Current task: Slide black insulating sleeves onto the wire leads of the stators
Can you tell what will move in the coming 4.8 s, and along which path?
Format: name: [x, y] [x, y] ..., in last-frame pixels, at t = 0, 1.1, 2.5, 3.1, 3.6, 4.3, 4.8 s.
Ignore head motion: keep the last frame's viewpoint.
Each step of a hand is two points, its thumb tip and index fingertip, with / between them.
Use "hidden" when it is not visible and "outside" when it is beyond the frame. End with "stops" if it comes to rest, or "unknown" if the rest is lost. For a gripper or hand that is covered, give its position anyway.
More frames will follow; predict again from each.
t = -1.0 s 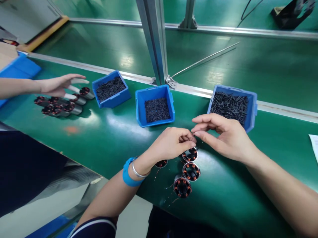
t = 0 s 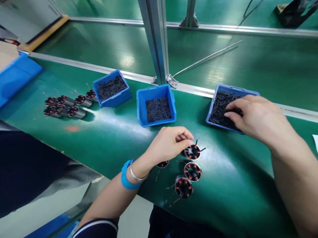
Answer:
metal stator with copper windings: [192, 152] [193, 153] [199, 151] stops
metal stator with copper windings: [193, 172] [193, 172] [209, 179] stops
black insulating sleeve: hidden hidden hidden hidden hidden [230, 174] [228, 189]
left hand: [193, 143]/[193, 142] [195, 143]/[195, 139] [215, 183]/[207, 159] [199, 163]/[201, 153] [212, 168]/[213, 165] [214, 168]/[213, 173] [201, 171]/[202, 169]
right hand: [227, 111]/[225, 110] [194, 139]/[185, 134] [207, 168]/[203, 173] [220, 112]/[219, 107] [239, 105]/[228, 102] [221, 165]/[212, 162] [230, 115]/[228, 111]

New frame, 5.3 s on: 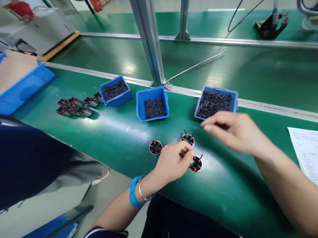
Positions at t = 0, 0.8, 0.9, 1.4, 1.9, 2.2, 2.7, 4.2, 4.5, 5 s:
metal stator with copper windings: [187, 141] [187, 141] [187, 141] [187, 141] [187, 141] [187, 141] [187, 141] [187, 141] [189, 143] [131, 47]
metal stator with copper windings: [195, 164] [194, 163] [194, 163] [196, 164] [197, 164] [197, 165] [195, 165] [193, 159] [191, 159] [138, 51]
left hand: [192, 152]/[193, 157] [191, 152]/[192, 156] [191, 151]/[192, 156] [195, 158]/[193, 149] [194, 158]/[195, 148] [194, 158]/[196, 149] [191, 156]/[193, 153] [195, 169]/[190, 143] [194, 168]/[190, 150] [141, 69]/[132, 65]
right hand: [206, 125]/[201, 125] [194, 151]/[188, 150] [194, 151]/[188, 150] [197, 148]/[198, 152] [201, 152]/[204, 156] [201, 153]/[202, 156] [199, 145]/[198, 145] [206, 156]/[201, 155] [210, 154]/[207, 158] [208, 156]/[201, 148]

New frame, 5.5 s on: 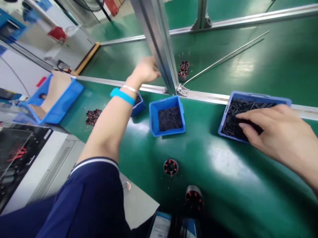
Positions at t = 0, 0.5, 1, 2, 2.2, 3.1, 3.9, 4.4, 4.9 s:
metal stator with copper windings: [194, 198] [201, 185] [199, 188] [202, 188] [203, 189] [203, 187] [202, 189] [202, 187] [204, 189]
metal stator with copper windings: [171, 167] [173, 166] [174, 160] stops
black insulating sleeve: hidden hidden hidden hidden [208, 174] [207, 175] [202, 169] [202, 173] [210, 182]
left hand: [161, 67]/[158, 66] [169, 178]/[174, 157] [201, 193]/[198, 177] [209, 181]/[210, 179] [208, 180]/[210, 179] [208, 182]/[208, 178] [203, 176]/[205, 178] [206, 180]/[205, 176] [205, 180]/[205, 177]
right hand: [246, 125]/[231, 117] [191, 196]/[200, 182] [190, 180]/[190, 183] [222, 162]/[221, 163] [209, 179]/[208, 181] [208, 180]/[207, 182] [205, 175]/[202, 176] [206, 178]/[195, 174] [226, 150]/[217, 132]

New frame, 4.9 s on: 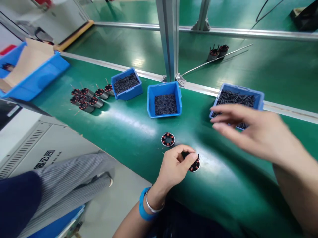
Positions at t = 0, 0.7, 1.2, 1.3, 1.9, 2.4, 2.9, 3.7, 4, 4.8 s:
metal stator with copper windings: [168, 139] [168, 139] [168, 139] [168, 139] [168, 139] [181, 144] [183, 146] [183, 145] [183, 144] [185, 146]
left hand: [195, 155]/[194, 154] [187, 154]/[188, 152] [187, 154]/[188, 154] [187, 154]/[188, 154] [166, 157]/[159, 147] [176, 146]/[171, 136] [182, 148]/[170, 132] [174, 137]/[173, 135] [183, 145]/[180, 133] [191, 137]/[191, 137]
right hand: [215, 125]/[208, 112] [221, 108]/[215, 105] [188, 147]/[181, 148] [188, 147]/[181, 148] [178, 140]/[166, 138] [177, 149]/[185, 141] [175, 141]/[178, 142] [178, 138]/[181, 140] [179, 138]/[182, 139] [226, 105]/[224, 102]

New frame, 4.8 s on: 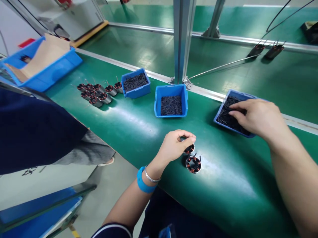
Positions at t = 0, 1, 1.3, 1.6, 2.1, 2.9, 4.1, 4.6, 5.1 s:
black insulating sleeve: hidden [198, 130] [197, 130] [197, 131] [195, 132] [191, 133] [192, 139] hidden hidden
left hand: [195, 138]/[195, 139] [194, 138]/[194, 136] [194, 138]/[194, 136] [193, 138]/[194, 136] [194, 138]/[193, 136] [193, 137]/[192, 137] [185, 138]/[184, 136] stops
right hand: [232, 111]/[230, 107] [198, 131]/[191, 127] [197, 132]/[191, 129] [197, 132]/[190, 128] [198, 132]/[189, 128] [193, 130]/[184, 125] [224, 114]/[225, 116] [185, 133]/[185, 136] [182, 136]/[183, 138]

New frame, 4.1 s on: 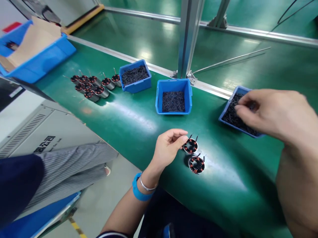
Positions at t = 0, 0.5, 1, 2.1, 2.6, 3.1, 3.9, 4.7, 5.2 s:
metal stator with copper windings: [197, 165] [197, 165] [197, 165] [199, 167] [228, 59] [225, 59] [221, 58] stops
metal stator with copper windings: [190, 145] [192, 145] [193, 146] [189, 152] [231, 48] [231, 50] [230, 54] stops
small blue bin of black sleeves: [135, 77] [135, 77] [135, 77] [135, 77] [135, 77] [135, 77] [129, 76] [66, 57] [67, 56]
metal stator with copper windings: [116, 80] [116, 80] [116, 80] [116, 80] [116, 80] [115, 81] [122, 104] [128, 107] [145, 120]
metal stator with copper windings: [102, 92] [102, 92] [102, 92] [102, 92] [102, 92] [101, 101] [98, 119] [95, 120] [101, 124]
left hand: [189, 137]/[187, 134] [190, 138]/[186, 137] [190, 139]/[187, 137] [187, 166]/[187, 146] [126, 125]/[124, 118] [118, 84]/[116, 77] [125, 106]/[122, 104] [132, 109]/[126, 109] [146, 125]/[145, 121]
right hand: [231, 112]/[232, 114] [190, 132]/[189, 135] [186, 135]/[186, 137] [201, 161]/[191, 161] [216, 40]/[225, 49] unknown

